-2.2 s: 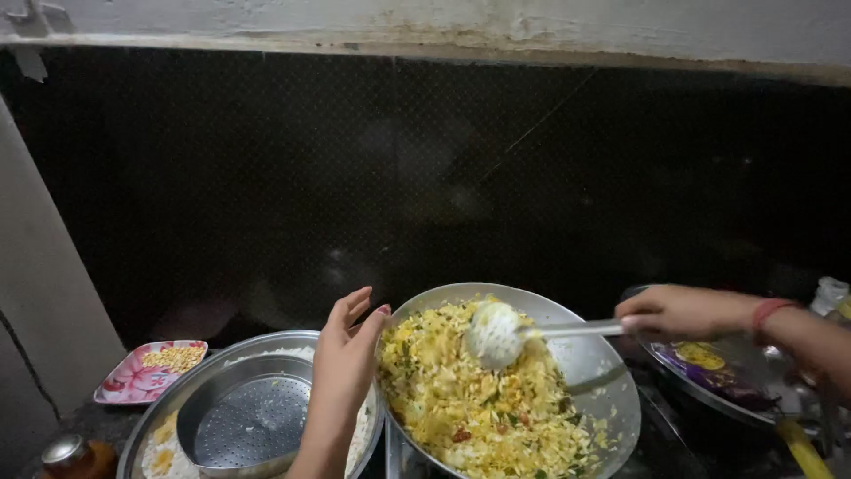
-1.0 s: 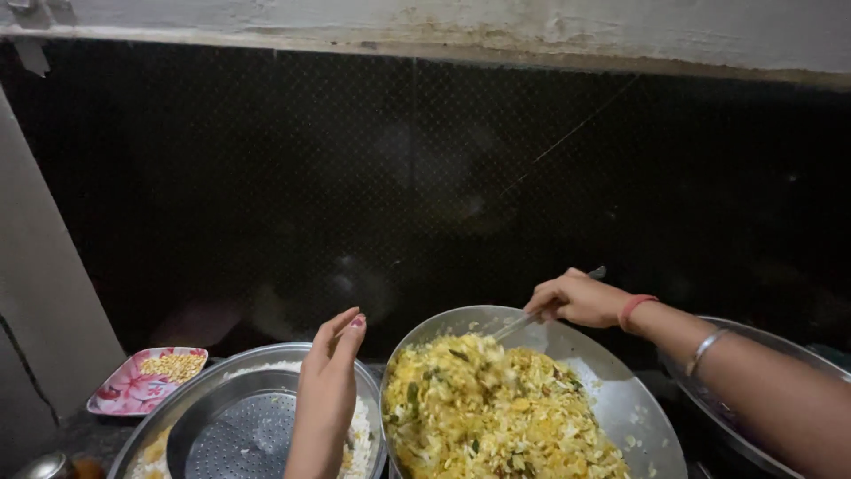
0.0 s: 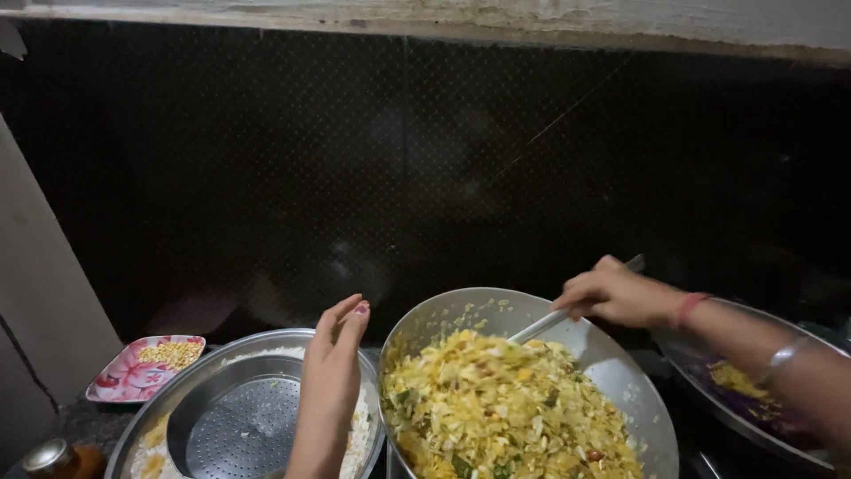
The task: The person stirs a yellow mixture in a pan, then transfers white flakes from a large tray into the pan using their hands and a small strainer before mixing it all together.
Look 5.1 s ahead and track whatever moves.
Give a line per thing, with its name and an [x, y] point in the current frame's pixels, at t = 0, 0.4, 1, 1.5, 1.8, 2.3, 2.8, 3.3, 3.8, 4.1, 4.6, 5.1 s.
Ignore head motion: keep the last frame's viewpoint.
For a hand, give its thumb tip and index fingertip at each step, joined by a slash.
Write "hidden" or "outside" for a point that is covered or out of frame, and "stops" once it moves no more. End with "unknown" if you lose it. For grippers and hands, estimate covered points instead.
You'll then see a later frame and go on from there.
steel slotted spoon: [543, 323] [618, 303] [561, 366] [571, 353] [672, 335] [582, 406] [559, 337] [537, 433] [574, 394] [564, 373] [580, 274] [500, 316]
left hand: [357, 307]/[359, 299] [373, 305]/[371, 298] [372, 311]/[368, 304] [384, 309]/[377, 304] [385, 317]/[379, 305] [385, 319]/[379, 312] [383, 321]/[377, 308] [377, 323]/[372, 313] [383, 330]/[376, 320] [383, 326]/[374, 325] [363, 336]/[365, 329] [350, 333]/[351, 332]
right hand: [587, 308]/[557, 314] [692, 305]/[645, 294] [598, 354]/[619, 377] [626, 354]/[617, 347] [725, 341]/[699, 317] [613, 408]/[586, 400] [633, 341]/[581, 324] [637, 437]/[560, 422] [628, 408]/[596, 388] [646, 380]/[586, 353] [645, 268]/[593, 260] [527, 281]/[510, 297]

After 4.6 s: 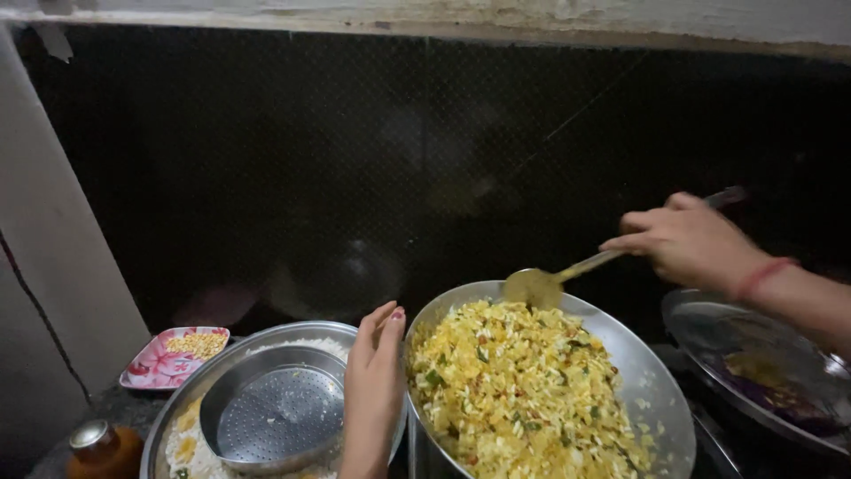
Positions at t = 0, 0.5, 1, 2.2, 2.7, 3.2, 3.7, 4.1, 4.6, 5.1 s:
steel slotted spoon: [596, 261] [520, 297] [621, 300] [583, 358] [593, 331] [705, 372] [589, 393] [651, 340] [652, 357] [619, 370]
left hand: [394, 313]/[393, 310] [380, 311]/[379, 313] [404, 318]/[402, 315] [408, 319]/[403, 319] [420, 316]/[411, 316] [424, 319]/[415, 316] [421, 324]/[415, 314] [414, 321]/[407, 319] [424, 323]/[413, 317] [399, 328]/[394, 322]
right hand: [659, 254]/[608, 247] [546, 265]/[530, 280] [691, 265]/[637, 282] [612, 346]/[623, 363] [650, 322]/[645, 320] [778, 348]/[742, 327] [639, 396]/[616, 390] [712, 356]/[700, 361] [725, 370]/[682, 356] [659, 366]/[620, 361]

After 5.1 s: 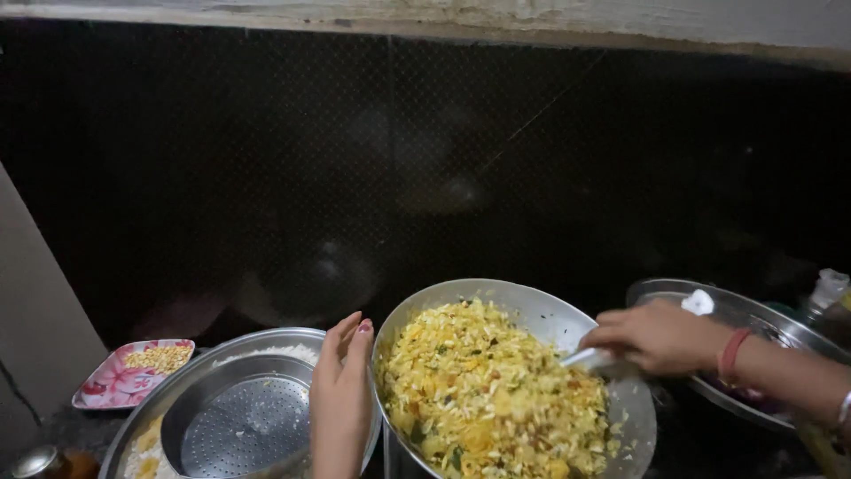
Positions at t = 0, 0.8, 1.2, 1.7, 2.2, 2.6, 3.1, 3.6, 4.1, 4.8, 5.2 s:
steel slotted spoon: [582, 357] [568, 300] [649, 315] [589, 383] [618, 317] [647, 366] [522, 289] [537, 298] [550, 307] [580, 351] [565, 339]
left hand: [362, 327]/[358, 321] [367, 316]/[362, 320] [387, 320]/[376, 321] [382, 317]/[374, 321] [380, 316]/[373, 318] [399, 313]/[383, 313] [375, 316]/[369, 319] [377, 312]/[369, 317] [386, 318]/[377, 321] [394, 319]/[384, 324] [386, 320]/[380, 320]
right hand: [619, 350]/[583, 348] [616, 300]/[609, 307] [707, 318]/[667, 302] [619, 413]/[587, 383] [685, 328]/[676, 342] [709, 371]/[688, 357] [556, 276]/[533, 280] [570, 265]/[549, 279] [601, 283]/[561, 292] [584, 353]/[573, 351] [590, 332]/[608, 352]

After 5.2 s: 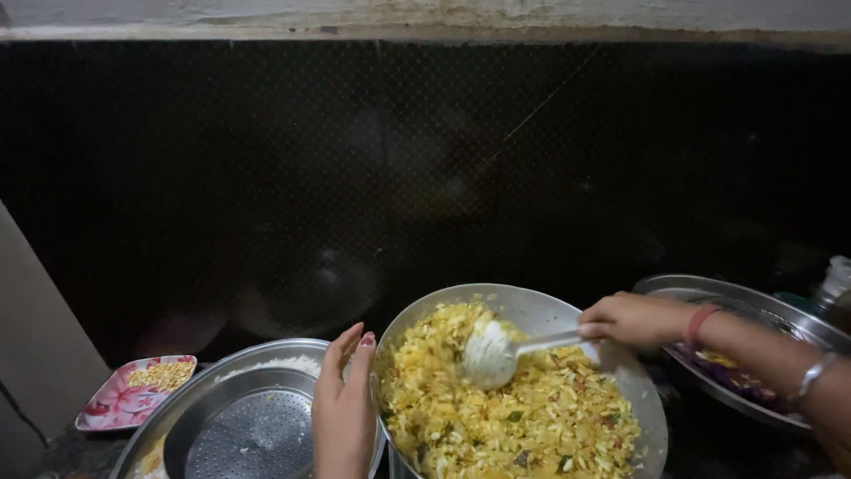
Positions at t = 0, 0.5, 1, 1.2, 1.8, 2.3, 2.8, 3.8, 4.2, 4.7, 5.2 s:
steel slotted spoon: [556, 341] [607, 332] [620, 390] [576, 369] [704, 344] [562, 399] [620, 308] [471, 297] [507, 307] [520, 318] [570, 327]
left hand: [365, 334]/[362, 332] [382, 328]/[378, 326] [391, 334]/[386, 329] [383, 338]/[381, 334] [399, 337]/[396, 325] [377, 346]/[372, 341] [373, 346]/[372, 339] [311, 396]/[319, 360] [299, 363]/[319, 352] [315, 362]/[334, 351] [320, 354]/[333, 351]
right hand: [582, 332]/[601, 352] [641, 333]/[623, 324] [648, 396]/[610, 381] [607, 377]/[586, 363] [774, 340]/[733, 318] [603, 407]/[579, 398] [668, 320]/[655, 320] [490, 290]/[477, 292] [528, 278]/[513, 298] [557, 290]/[530, 300] [597, 319]/[570, 323]

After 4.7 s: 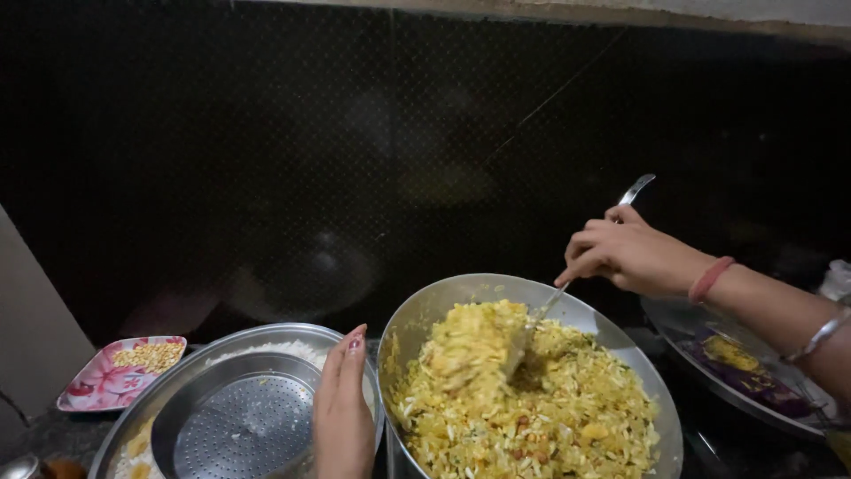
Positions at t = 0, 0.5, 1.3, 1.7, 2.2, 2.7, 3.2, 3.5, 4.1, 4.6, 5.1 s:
steel slotted spoon: [548, 305] [596, 316] [581, 347] [548, 334] [563, 359] [564, 344] stops
left hand: [348, 339]/[362, 330] [353, 332]/[361, 331] [370, 341]/[380, 336] [385, 329]/[387, 332] [436, 337]/[415, 324] [535, 309]/[487, 286] [679, 380]/[653, 396] [682, 389]/[657, 407] [611, 335]/[532, 286] [416, 300]/[390, 269] [423, 342]/[442, 293]
right hand: [586, 278]/[557, 287] [624, 309]/[595, 312] [614, 339]/[638, 363] [582, 335]/[576, 333] [604, 358]/[578, 349] [587, 320]/[555, 267] [620, 429]/[593, 419] [639, 466]/[610, 445] [641, 343]/[585, 309] [710, 321]/[664, 276] [659, 325]/[655, 280]

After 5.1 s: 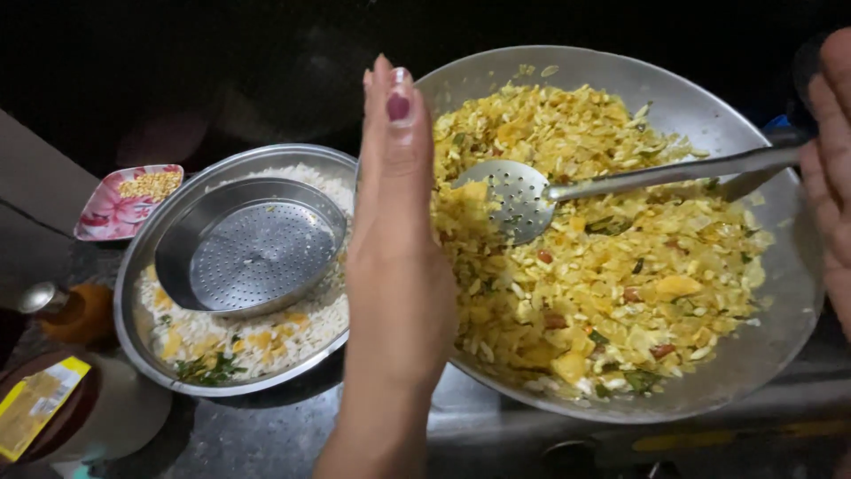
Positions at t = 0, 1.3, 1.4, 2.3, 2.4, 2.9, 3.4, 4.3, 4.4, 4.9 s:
round steel strainer: [250, 247] [250, 247] [250, 247] [250, 247] [250, 247] [250, 247] [250, 247] [314, 253] [310, 252] [268, 207]
left hand: [400, 188]/[417, 83] [424, 189]/[458, 118] [398, 221]/[450, 112] [361, 205]/[389, 85] [333, 216]/[369, 117] unknown
right hand: [829, 156]/[837, 77] [776, 203]/[732, 86] [784, 201]/[741, 90] outside outside unknown

